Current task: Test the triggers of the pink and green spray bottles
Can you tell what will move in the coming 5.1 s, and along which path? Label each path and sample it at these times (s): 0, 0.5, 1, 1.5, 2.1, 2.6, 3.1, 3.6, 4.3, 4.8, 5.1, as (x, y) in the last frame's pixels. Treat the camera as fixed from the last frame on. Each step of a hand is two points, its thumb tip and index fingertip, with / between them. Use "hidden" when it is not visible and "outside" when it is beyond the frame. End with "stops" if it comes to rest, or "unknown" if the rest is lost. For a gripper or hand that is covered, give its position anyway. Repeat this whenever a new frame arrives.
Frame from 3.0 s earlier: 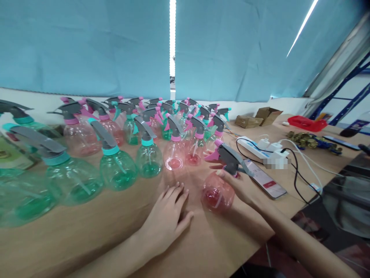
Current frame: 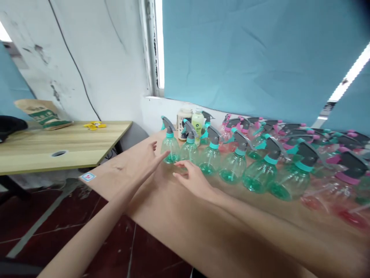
green spray bottle: (170, 145) (206, 159) (265, 183) outside outside outside outside outside outside outside outside
right hand: (176, 174)/(175, 167) (188, 187)/(186, 179) (246, 213)/(243, 171) outside/(360, 183) outside/(368, 196) outside/(368, 187) (369, 193)/(354, 172) outside/(354, 178) outside outside outside

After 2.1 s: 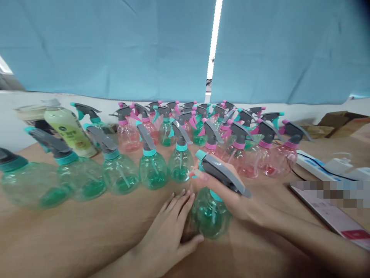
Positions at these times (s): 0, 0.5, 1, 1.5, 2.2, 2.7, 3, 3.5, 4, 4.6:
green spray bottle: (213, 204) (216, 197) (217, 197) (216, 198) (217, 198) (219, 200) (219, 199) (219, 200) (220, 200) (222, 199)
right hand: (198, 175)/(199, 184) (204, 172)/(200, 172) (202, 178)/(192, 159) (206, 179)/(194, 165) (208, 175)/(206, 175) (208, 174)/(217, 182) (205, 175)/(206, 177) (205, 176)/(202, 173) (205, 174)/(202, 173) (208, 170)/(219, 182)

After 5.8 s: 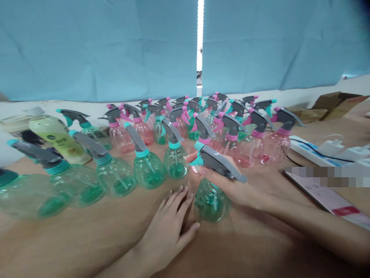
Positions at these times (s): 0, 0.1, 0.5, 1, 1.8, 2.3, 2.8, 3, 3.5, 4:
right hand: (198, 170)/(194, 165) (199, 170)/(194, 165) (199, 168)/(197, 169) (200, 167)/(214, 174) (198, 169)/(193, 166) (198, 170)/(193, 166) (198, 169)/(195, 167) (198, 169)/(197, 168) (197, 170)/(193, 166) (198, 169)/(196, 169)

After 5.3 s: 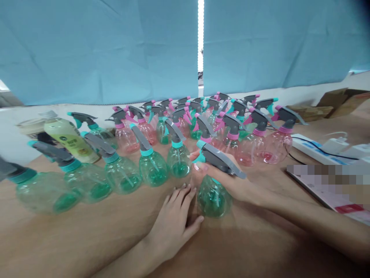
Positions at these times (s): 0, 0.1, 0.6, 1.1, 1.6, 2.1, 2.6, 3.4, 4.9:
green spray bottle: (214, 188) (213, 189) (194, 199) (99, 257) outside (11, 208) (15, 204) (15, 199) (15, 199)
green spray bottle: (42, 188) (42, 188) (42, 188) (42, 188) (42, 188) (47, 200) (42, 204) (148, 241) (211, 189)
left hand: (200, 217)/(199, 192) (201, 217)/(198, 191) (191, 234)/(185, 200) outside/(77, 243) outside outside outside outside/(141, 224) (196, 215)/(194, 190)
right hand: (199, 166)/(197, 164) (196, 165)/(194, 164) (168, 181)/(166, 174) outside/(16, 253) outside outside/(13, 155) outside outside/(99, 235) (194, 167)/(196, 169)

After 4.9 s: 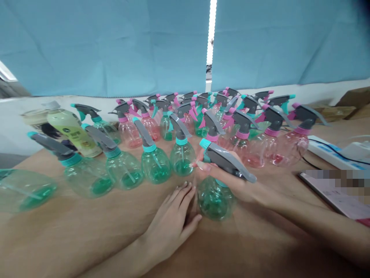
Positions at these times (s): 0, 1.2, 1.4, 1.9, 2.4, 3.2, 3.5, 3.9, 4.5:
right hand: (200, 167)/(201, 169) (201, 173)/(197, 168) (201, 172)/(197, 168) (201, 172)/(197, 168) (201, 172)/(198, 168) (204, 167)/(210, 178) (203, 166)/(211, 178) (202, 173)/(199, 170) (201, 173)/(199, 168)

